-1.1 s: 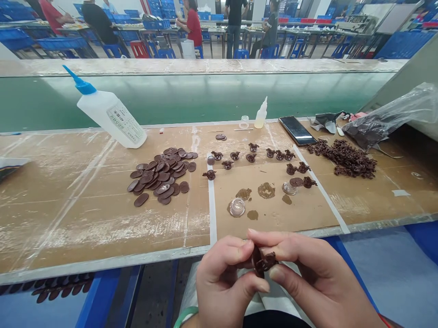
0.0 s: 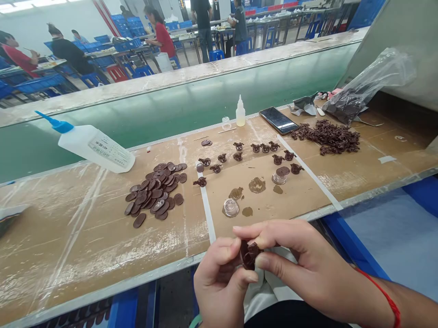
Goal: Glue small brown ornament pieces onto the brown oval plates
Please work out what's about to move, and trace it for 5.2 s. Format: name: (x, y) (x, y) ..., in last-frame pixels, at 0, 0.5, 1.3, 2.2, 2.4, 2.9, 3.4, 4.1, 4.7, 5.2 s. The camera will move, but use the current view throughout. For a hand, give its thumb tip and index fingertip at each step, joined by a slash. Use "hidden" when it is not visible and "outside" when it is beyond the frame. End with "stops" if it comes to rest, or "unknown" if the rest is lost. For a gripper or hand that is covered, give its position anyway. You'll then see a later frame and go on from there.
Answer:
brown oval plate: (244, 254) (242, 252) (244, 252) (247, 262) (247, 261) (247, 257) (247, 256) (248, 254) (248, 257) (251, 260)
left hand: (258, 278)/(241, 251) (254, 277)/(239, 249) (256, 272)/(240, 247) (261, 286)/(242, 260) (260, 287)/(242, 257) (260, 281)/(244, 253) (261, 278)/(244, 252) (261, 275)/(245, 251) (259, 279)/(245, 254) (261, 285)/(248, 257)
right hand: (256, 259)/(256, 267) (254, 254)/(254, 266) (254, 252)/(252, 258) (255, 262)/(254, 269) (256, 261)/(254, 266) (256, 258)/(253, 259) (257, 257)/(255, 259) (259, 256)/(256, 256) (258, 258)/(256, 256) (260, 261)/(257, 261)

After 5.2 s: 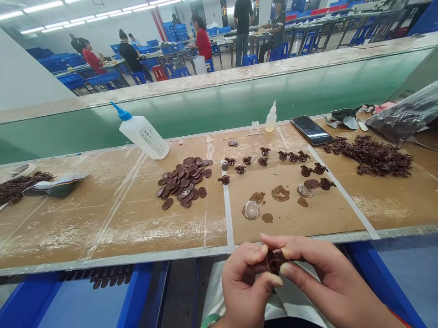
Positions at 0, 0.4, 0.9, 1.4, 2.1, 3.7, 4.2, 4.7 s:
brown oval plate: (270, 261) (272, 261) (271, 253) (312, 213) (332, 197) hidden hidden hidden
small brown horse ornament: (278, 260) (279, 260) (278, 252) (324, 212) (331, 191) hidden hidden (291, 270)
left hand: (281, 287)/(268, 257) (284, 284)/(270, 258) (279, 272)/(268, 242) (232, 236)/(234, 243) unknown
right hand: (281, 264)/(278, 263) (282, 264)/(279, 260) (281, 256)/(280, 254) (327, 214)/(318, 216) (344, 187)/(339, 189) (338, 275)/(324, 256) unknown

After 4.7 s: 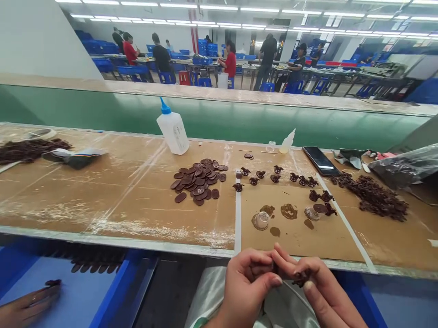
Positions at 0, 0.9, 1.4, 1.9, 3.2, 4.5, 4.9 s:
brown oval plate: hidden (256, 250) (262, 254) (265, 257) stops
small brown horse ornament: (300, 278) (284, 217) (271, 211) (269, 212) (268, 212) (272, 209) (268, 211)
left hand: (285, 277)/(272, 264) (258, 260)/(252, 235) (262, 262)/(257, 238) (264, 268)/(260, 241) (264, 265)/(261, 242) (265, 265)/(256, 233) (266, 266)/(257, 236)
right hand: (303, 276)/(288, 276) (284, 220)/(279, 218) (270, 211)/(266, 210) (267, 212)/(265, 214) (267, 213)/(264, 215) (268, 208)/(268, 209) (264, 210)/(264, 211)

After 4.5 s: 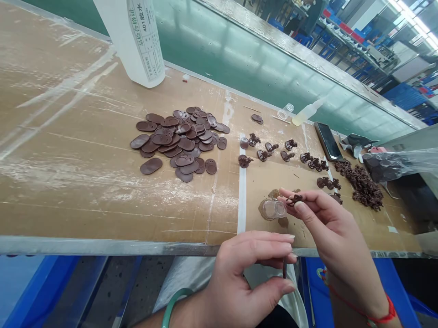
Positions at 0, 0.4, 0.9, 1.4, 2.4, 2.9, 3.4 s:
brown oval plate: (285, 267) (284, 268) (283, 267) (296, 272) outside outside outside
small brown horse ornament: (294, 201) (289, 204) (287, 203) (333, 254) (414, 307) (434, 305) outside
left hand: (302, 292)/(305, 257) (301, 293)/(304, 261) (300, 291)/(300, 256) (307, 300)/(297, 256) unknown
right hand: (293, 202)/(288, 201) (288, 203)/(282, 202) (288, 204)/(282, 203) (328, 246)/(321, 246) (419, 299)/(404, 297) unknown

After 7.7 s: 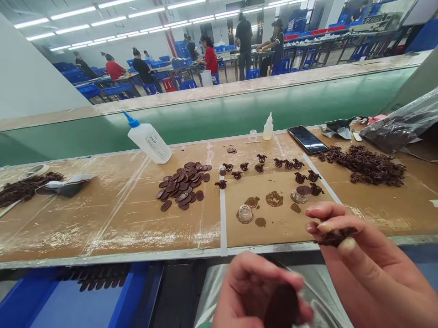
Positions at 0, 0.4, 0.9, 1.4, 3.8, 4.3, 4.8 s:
brown oval plate: hidden (263, 284) (262, 286) (267, 286) hidden hidden (254, 300)
small brown horse ornament: (335, 237) (286, 283) (284, 285) (286, 287) hidden hidden (269, 308)
right hand: (333, 243)/(327, 242) (292, 285)/(283, 279) (289, 283)/(280, 282) (282, 287)/(277, 280) unknown

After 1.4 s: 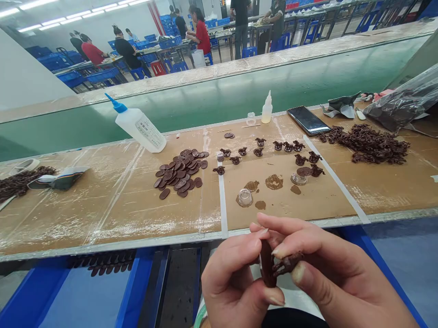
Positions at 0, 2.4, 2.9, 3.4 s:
brown oval plate: (266, 264) hidden hidden (253, 278)
small brown horse ornament: (285, 264) hidden hidden (269, 285)

